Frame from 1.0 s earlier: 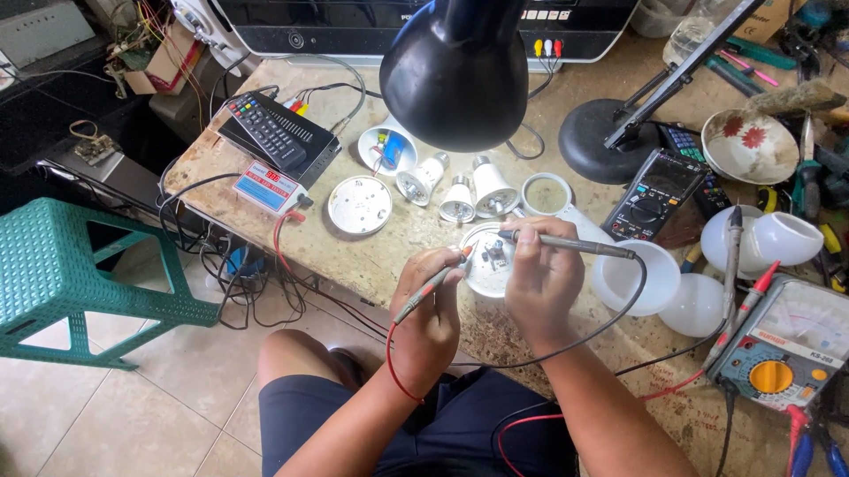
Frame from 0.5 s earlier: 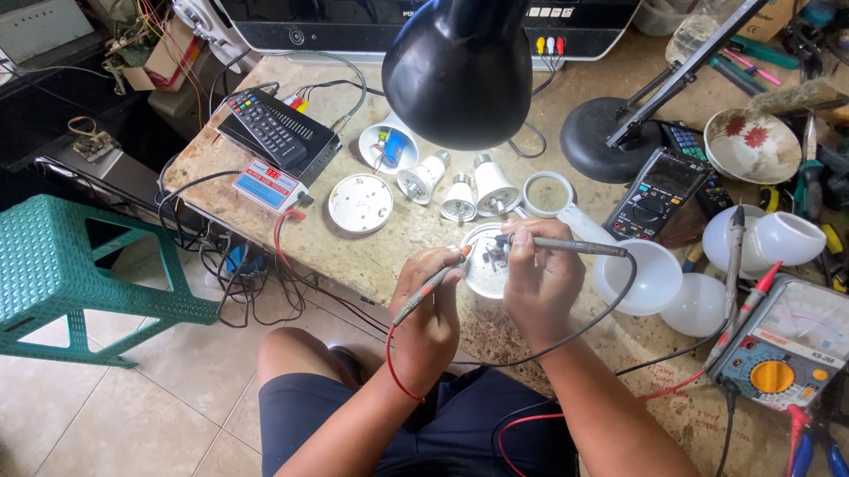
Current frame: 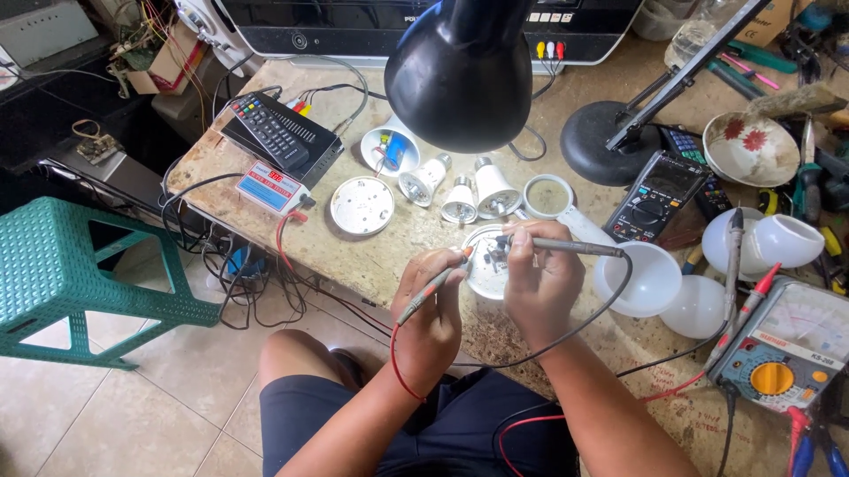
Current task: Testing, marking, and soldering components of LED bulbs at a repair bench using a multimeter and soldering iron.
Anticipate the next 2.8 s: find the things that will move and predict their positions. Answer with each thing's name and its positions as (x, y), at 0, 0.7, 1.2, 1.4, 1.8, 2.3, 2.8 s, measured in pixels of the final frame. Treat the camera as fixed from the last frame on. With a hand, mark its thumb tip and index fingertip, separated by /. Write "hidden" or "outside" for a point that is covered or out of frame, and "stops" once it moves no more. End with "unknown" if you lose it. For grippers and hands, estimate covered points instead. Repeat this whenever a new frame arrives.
grey test probe with red lead: (427, 290) (415, 287) stops
left hand: (458, 271)/(460, 258) (444, 270)/(454, 263) (448, 270)/(454, 268) (449, 271)/(455, 268) (439, 273)/(450, 270) (440, 274)/(449, 268) (437, 275)/(448, 281)
right hand: (526, 235)/(519, 237) (520, 234)/(512, 238) (516, 236)/(510, 239) (516, 236)/(509, 238) (516, 237)/(509, 240) (511, 239)/(504, 242) (509, 241)/(503, 241)

